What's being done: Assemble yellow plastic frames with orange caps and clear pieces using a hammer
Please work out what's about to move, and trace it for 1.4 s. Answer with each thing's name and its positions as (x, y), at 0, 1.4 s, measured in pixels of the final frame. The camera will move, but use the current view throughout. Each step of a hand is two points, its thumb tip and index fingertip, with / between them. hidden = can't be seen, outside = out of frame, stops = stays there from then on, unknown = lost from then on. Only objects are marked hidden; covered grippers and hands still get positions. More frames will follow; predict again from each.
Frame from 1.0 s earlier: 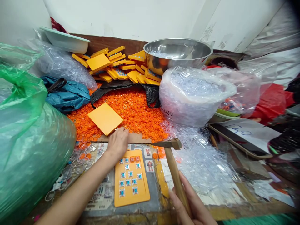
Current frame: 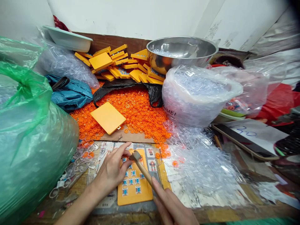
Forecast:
wooden-handled hammer: (148, 177) (161, 178)
left hand: (128, 158)/(131, 143) (123, 153)/(128, 143)
right hand: (159, 201)/(151, 179) (163, 198)/(162, 176)

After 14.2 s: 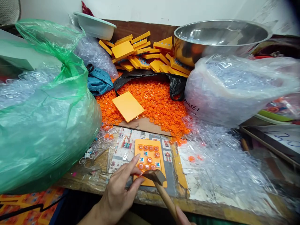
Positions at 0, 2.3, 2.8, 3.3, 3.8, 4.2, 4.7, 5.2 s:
yellow plastic frame with blue switches: (150, 162) hidden hidden (118, 162) (117, 165) (125, 164) (141, 169) (143, 173)

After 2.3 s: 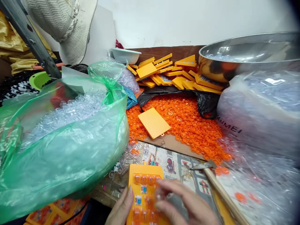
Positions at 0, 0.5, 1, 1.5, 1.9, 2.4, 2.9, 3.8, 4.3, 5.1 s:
yellow plastic frame with blue switches: hidden hidden (152, 186) (152, 190) (157, 189) (175, 199) (177, 206) (184, 211) (183, 212) (181, 214)
clear plastic piece: hidden hidden hidden hidden hidden hidden hidden (223, 160) (187, 200) outside
right hand: (158, 198)/(155, 184) (142, 201)/(155, 170) (145, 206)/(149, 183) (151, 199)/(148, 196) (155, 192)/(163, 170) (248, 165)/(246, 158) (257, 159)/(252, 148) (236, 159)/(239, 152) (205, 200)/(201, 188) outside

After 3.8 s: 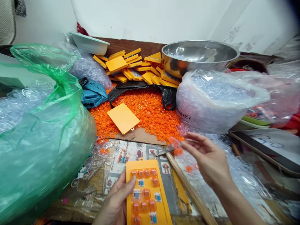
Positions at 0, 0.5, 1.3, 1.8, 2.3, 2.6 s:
yellow plastic frame with blue switches: (147, 195) (146, 196) (145, 198) (145, 195) (150, 199) (154, 201)
clear plastic piece: (176, 143) (143, 187) (253, 136) hidden hidden hidden
clear plastic piece: hidden hidden hidden (181, 157) (164, 176) (151, 189)
right hand: (184, 141)/(186, 134) (159, 182)/(155, 173) (251, 132)/(253, 130) (189, 160)/(186, 156) (174, 183)/(165, 176) (158, 193)/(147, 190)

